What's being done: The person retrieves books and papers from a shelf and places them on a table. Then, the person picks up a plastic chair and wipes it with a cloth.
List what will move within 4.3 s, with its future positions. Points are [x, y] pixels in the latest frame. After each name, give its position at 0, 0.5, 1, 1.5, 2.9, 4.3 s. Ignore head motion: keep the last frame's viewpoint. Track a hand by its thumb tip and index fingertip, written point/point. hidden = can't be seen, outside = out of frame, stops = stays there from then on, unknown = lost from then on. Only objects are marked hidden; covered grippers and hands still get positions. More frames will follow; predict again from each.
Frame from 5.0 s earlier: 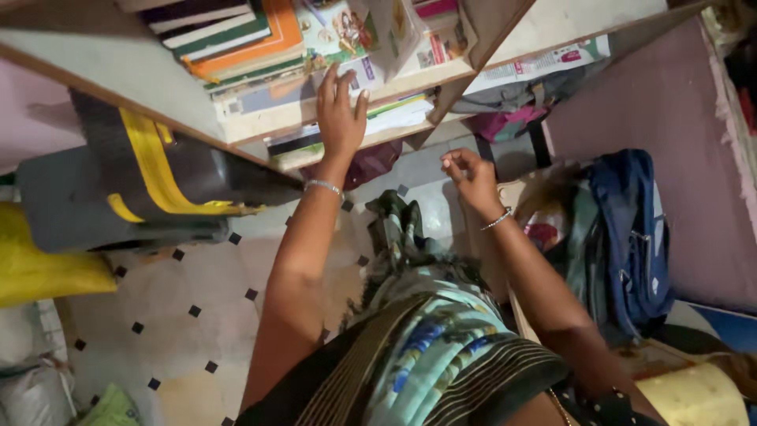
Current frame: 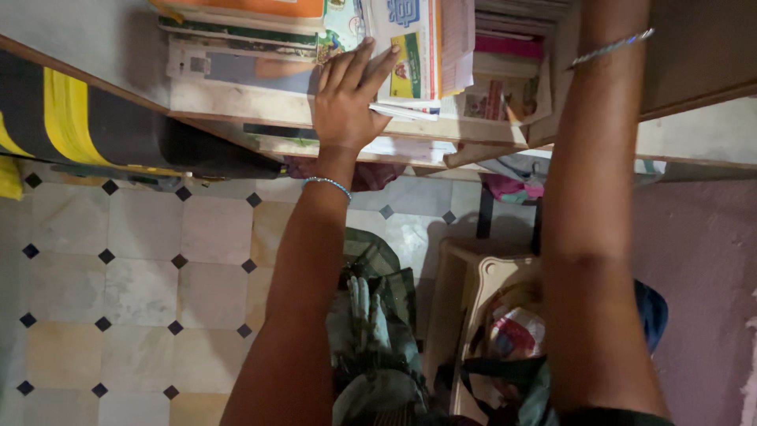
white and pink book in plastic wrap: hidden hidden hidden [437, 143] outside outside
left hand: [384, 105]/[396, 49] [384, 104]/[395, 47] [385, 108]/[394, 48] [380, 93]/[380, 53] outside outside

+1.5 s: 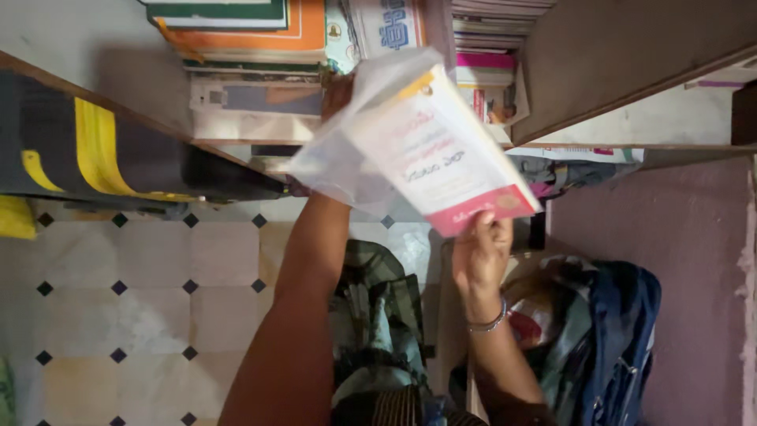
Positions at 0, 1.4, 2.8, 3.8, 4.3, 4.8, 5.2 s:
white and pink book in plastic wrap: [435, 151] outside outside outside outside outside outside
left hand: [378, 114]/[376, 80] outside outside outside outside outside outside
right hand: [492, 213]/[493, 194] outside outside outside outside outside outside

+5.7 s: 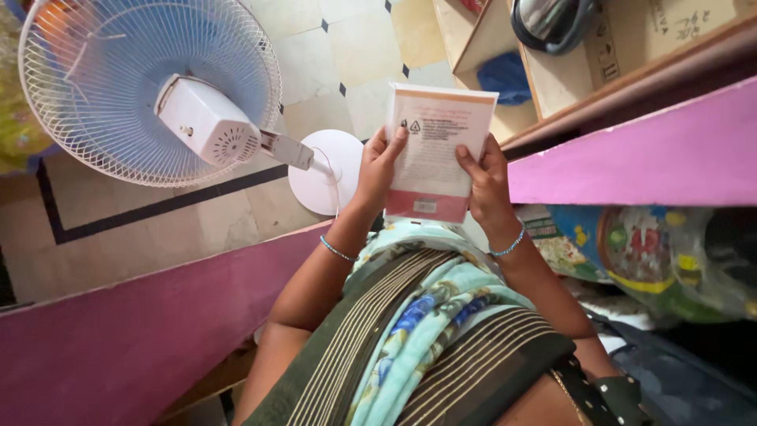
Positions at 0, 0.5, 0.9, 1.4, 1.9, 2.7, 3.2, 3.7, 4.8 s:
white and pink book in plastic wrap: [435, 153] [483, 74] [496, 29] outside outside outside outside outside outside
left hand: [402, 131]/[411, 128] [445, 50]/[456, 49] [455, 1]/[467, 11] outside outside outside outside outside outside
right hand: [459, 148]/[462, 130] [506, 72]/[510, 51] [516, 28]/[523, 6] outside outside outside outside outside outside

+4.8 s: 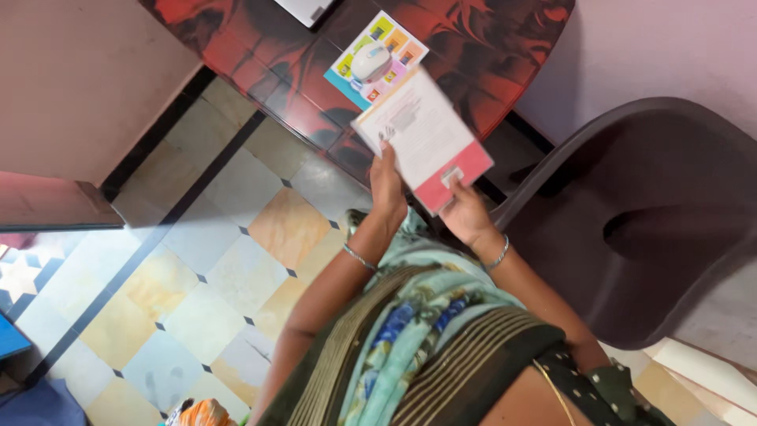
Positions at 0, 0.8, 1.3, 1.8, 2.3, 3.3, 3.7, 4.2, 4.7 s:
white and pink book in plastic wrap: [422, 137] [497, 7] outside outside outside outside outside stops
left hand: [383, 141]/[397, 135] [441, 39]/[453, 43] [375, 21]/[387, 28] [394, 15]/[407, 24] [378, 18]/[390, 28] [387, 21]/[398, 30] [380, 29]/[392, 36] [399, 38]/[410, 49] [439, 86]/[446, 95]
right hand: [455, 175]/[438, 162] [521, 43]/[504, 38] outside outside outside outside outside [447, 66]/[476, 55] [463, 94]/[486, 85]

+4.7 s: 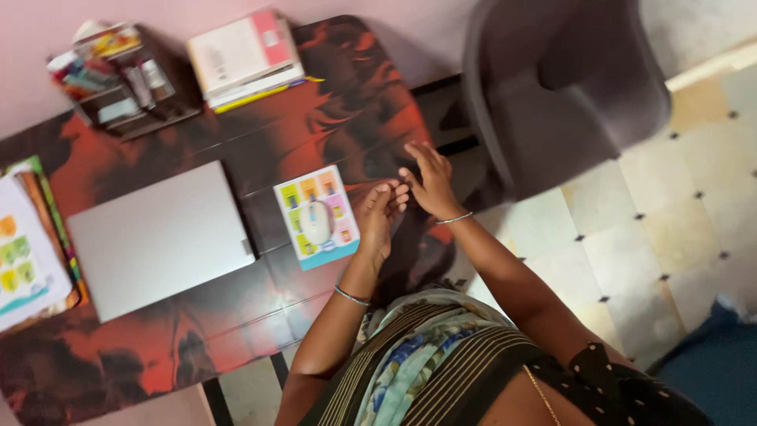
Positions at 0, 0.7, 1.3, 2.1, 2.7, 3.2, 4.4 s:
left hand: [385, 187]/[395, 184] [573, 260]/[582, 262] [610, 223]/[617, 225] [726, 208]/[732, 209] [737, 197]/[742, 196] outside [649, 200]/[656, 207]
right hand: [404, 170]/[408, 146] [608, 268]/[601, 261] [662, 252]/[659, 246] outside outside unknown

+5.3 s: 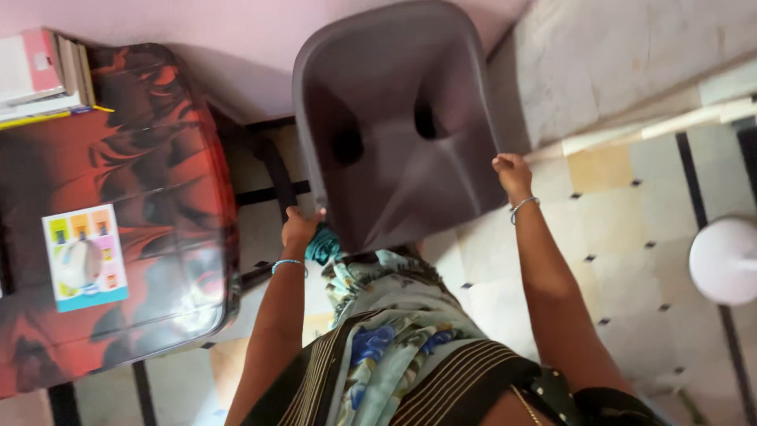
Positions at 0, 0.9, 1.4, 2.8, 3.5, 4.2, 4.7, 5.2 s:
dark brown plastic chair: [396, 130] [404, 143] [403, 199] outside outside outside outside outside
teal cloth: [322, 246] [346, 253] [360, 323] outside outside [213, 408] [215, 390] [211, 387]
left hand: [326, 210]/[295, 208] [339, 220]/[313, 223] [342, 288]/[319, 297] outside outside [201, 424]/[202, 405] [202, 406]/[206, 385] [198, 405]/[205, 385]
right hand: [491, 158]/[499, 155] [480, 141]/[496, 135] [485, 171]/[504, 161] outside outside outside outside outside

